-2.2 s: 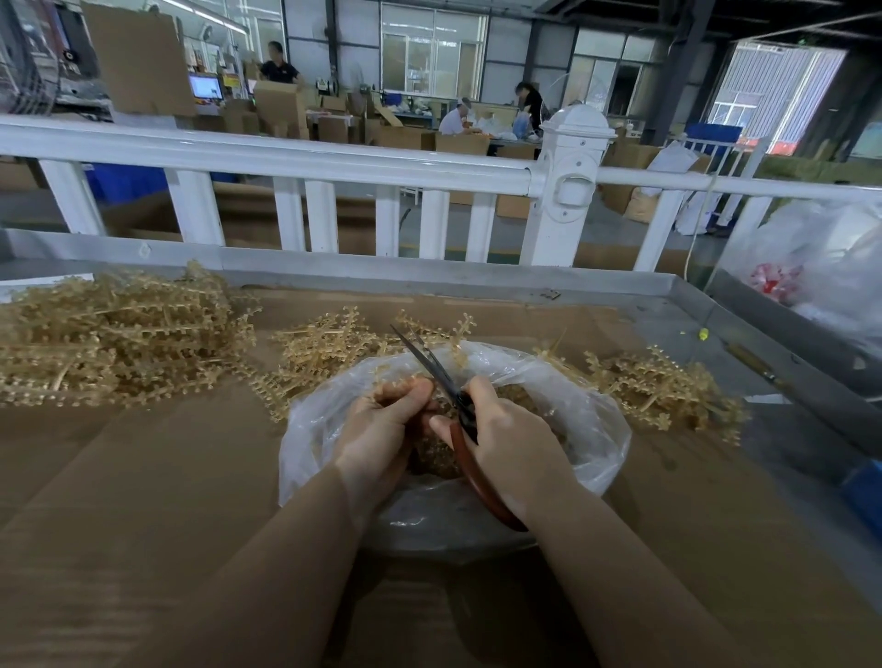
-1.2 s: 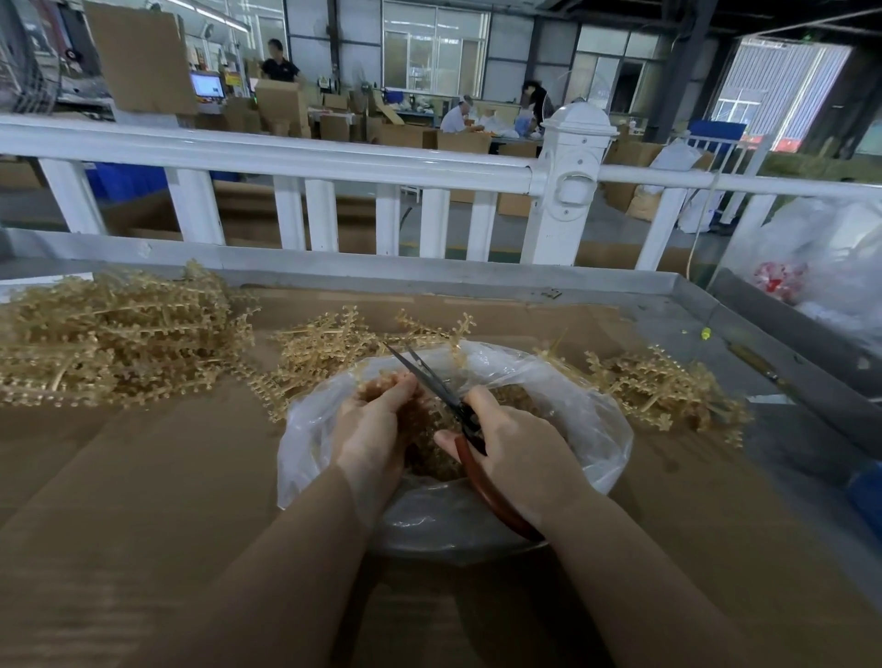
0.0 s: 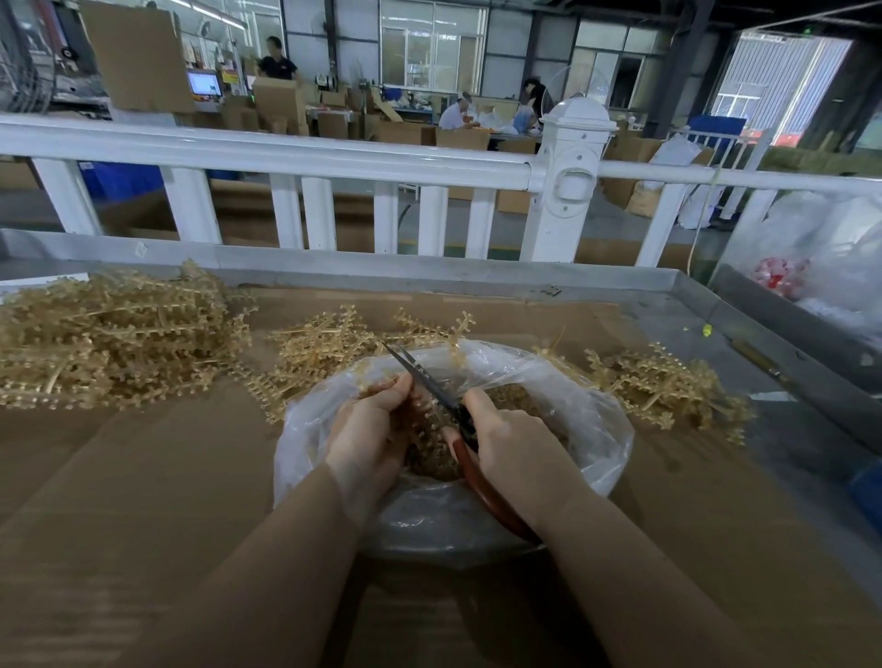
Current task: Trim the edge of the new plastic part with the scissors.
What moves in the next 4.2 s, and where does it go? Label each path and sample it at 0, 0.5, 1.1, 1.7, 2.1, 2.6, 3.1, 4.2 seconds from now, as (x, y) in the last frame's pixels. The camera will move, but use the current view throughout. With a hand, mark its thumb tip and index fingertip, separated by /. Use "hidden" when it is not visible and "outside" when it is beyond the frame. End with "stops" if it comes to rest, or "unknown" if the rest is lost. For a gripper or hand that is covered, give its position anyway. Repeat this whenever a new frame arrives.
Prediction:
red-handled scissors: (464, 426) (462, 423) (463, 421) (488, 374) (503, 368) (494, 396) (494, 405) (476, 427)
gold plastic sprig: (418, 404) (420, 401) (420, 400) (452, 371) (444, 368) (436, 368) (410, 352) (418, 371)
left hand: (414, 382)/(425, 381) (419, 382)/(428, 386) (424, 383)/(437, 389) (418, 359)/(442, 361) (453, 398)/(456, 378) (422, 388)/(416, 371) (401, 374)/(397, 369) (410, 387)/(413, 377)
right hand: (444, 419)/(456, 407) (429, 425)/(455, 411) (438, 412)/(453, 398) (464, 389)/(468, 363) (474, 377)/(484, 354) (454, 399)/(476, 392) (454, 422)/(475, 399) (444, 440)/(465, 419)

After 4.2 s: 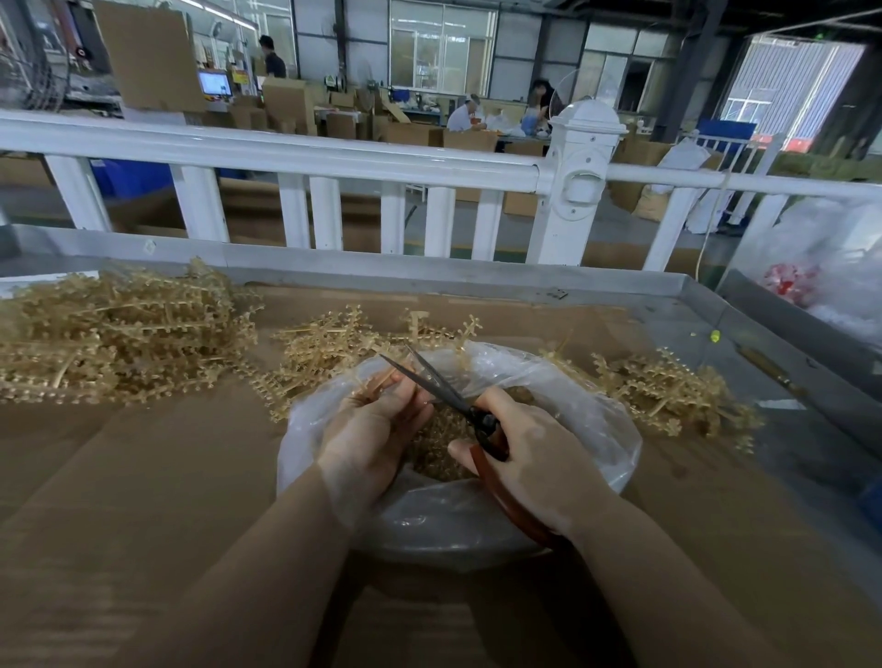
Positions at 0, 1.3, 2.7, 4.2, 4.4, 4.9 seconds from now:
red-handled scissors: (481, 430) (478, 433) (483, 423) (460, 419) stops
gold plastic sprig: (423, 372) (420, 383) (429, 389) (429, 398) stops
right hand: (448, 442)/(470, 421) (448, 438)/(471, 421) (446, 432)/(472, 417) (428, 418)/(452, 396) stops

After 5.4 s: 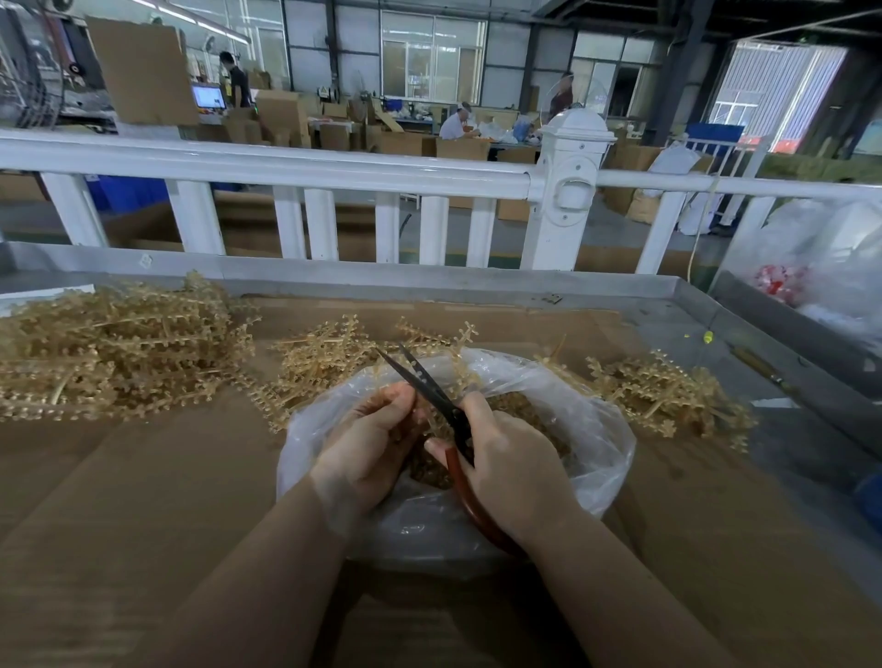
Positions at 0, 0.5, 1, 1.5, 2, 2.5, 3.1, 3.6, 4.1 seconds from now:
red-handled scissors: (459, 431) (455, 436) (457, 435) (458, 435) (462, 436) (463, 434) (474, 420) (480, 419) (463, 431)
gold plastic sprig: (419, 409) (411, 413) (414, 414) (417, 417) (419, 419) (420, 416) (430, 389) (431, 391) (423, 405)
left hand: (418, 393)/(429, 391) (399, 382)/(415, 385) (404, 388)/(415, 390) (405, 389)/(415, 390) (406, 390)/(416, 392) (411, 392)/(423, 393) (412, 383)/(437, 381) (417, 402)/(418, 392) (407, 409)/(402, 396)
right hand: (424, 436)/(451, 409) (422, 444)/(449, 416) (424, 442)/(452, 421) (430, 435)/(451, 415) (428, 441)/(451, 410) (436, 431)/(455, 416) (440, 419)/(464, 413) (450, 423)/(473, 417) (429, 444)/(457, 429)

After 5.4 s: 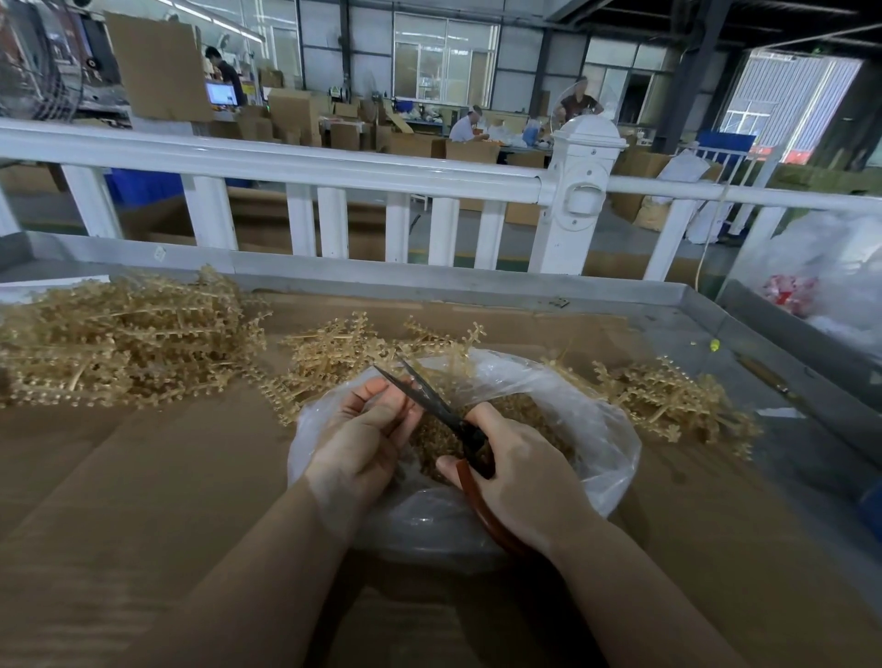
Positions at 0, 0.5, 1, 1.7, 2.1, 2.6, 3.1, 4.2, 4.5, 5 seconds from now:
red-handled scissors: (467, 443) (466, 445) (465, 444) (467, 442) (482, 431) (467, 440) (464, 444) (465, 440) (468, 436) (470, 435)
left hand: (401, 393)/(400, 370) (403, 396)/(399, 383) (404, 396)/(404, 383) (411, 396)/(407, 388) (416, 401)/(410, 377) (409, 392)/(415, 379) (411, 399)/(425, 395) (423, 403)/(420, 401) (418, 402)/(426, 383) (412, 391)/(416, 386)
right hand: (436, 459)/(460, 436) (432, 458)/(457, 428) (430, 457)/(459, 434) (451, 436)/(460, 425) (447, 435)/(474, 426) (437, 458)/(465, 441) (433, 465)/(458, 437) (439, 447)/(461, 429) stops

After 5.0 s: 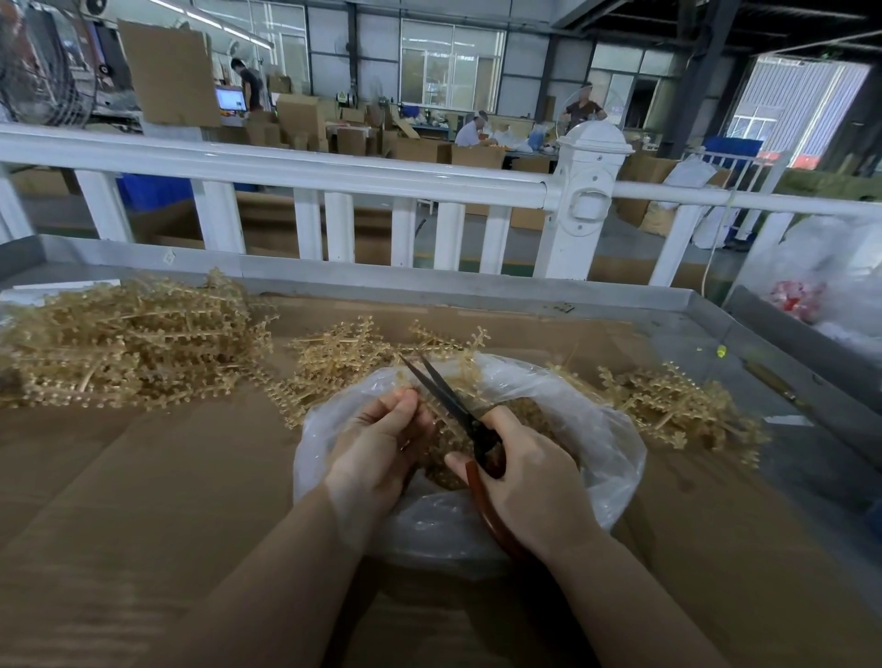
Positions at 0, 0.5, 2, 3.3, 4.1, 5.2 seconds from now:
left hand: (419, 396)/(423, 391) (412, 402)/(427, 399) (415, 401)/(426, 397) (420, 402)/(426, 401) stops

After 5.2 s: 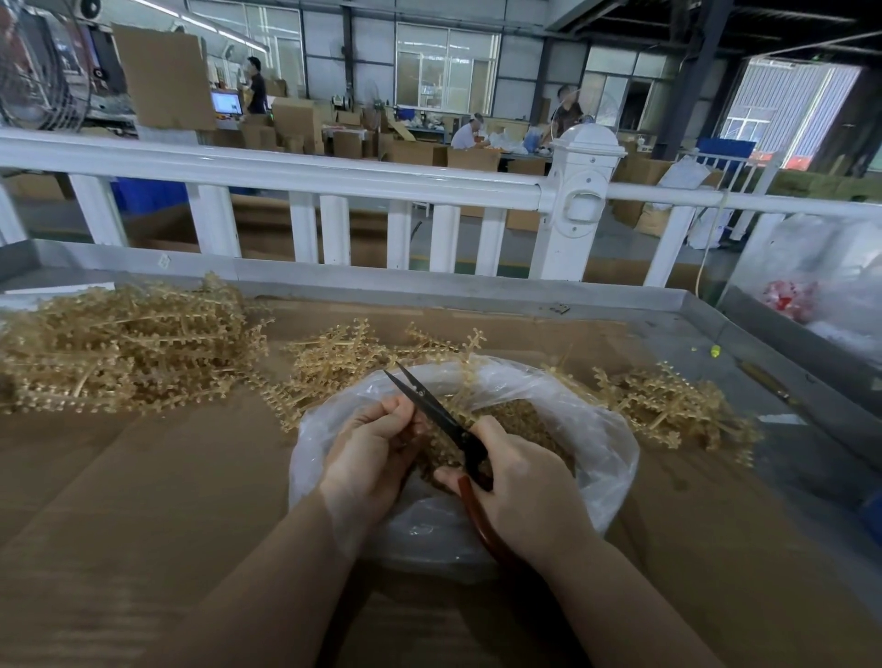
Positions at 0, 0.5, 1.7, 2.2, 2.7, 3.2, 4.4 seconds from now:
red-handled scissors: (470, 452) (473, 450) (476, 450) (476, 448) (480, 404) (535, 342) (526, 375)
gold plastic sprig: (434, 420) (436, 423) (439, 422) (441, 424) (455, 405) (476, 372) (460, 379)
left hand: (415, 402)/(425, 407) (425, 413)/(435, 412) (432, 410)/(436, 414) (436, 415)/(442, 418) (452, 395)/(450, 391) (450, 362)/(434, 332) (476, 376)/(474, 415)
right hand: (434, 468)/(466, 450) (436, 469)/(470, 450) (438, 467)/(474, 450) (439, 460)/(474, 448) (447, 420)/(463, 394) (499, 369)/(504, 335) (496, 401)/(498, 365)

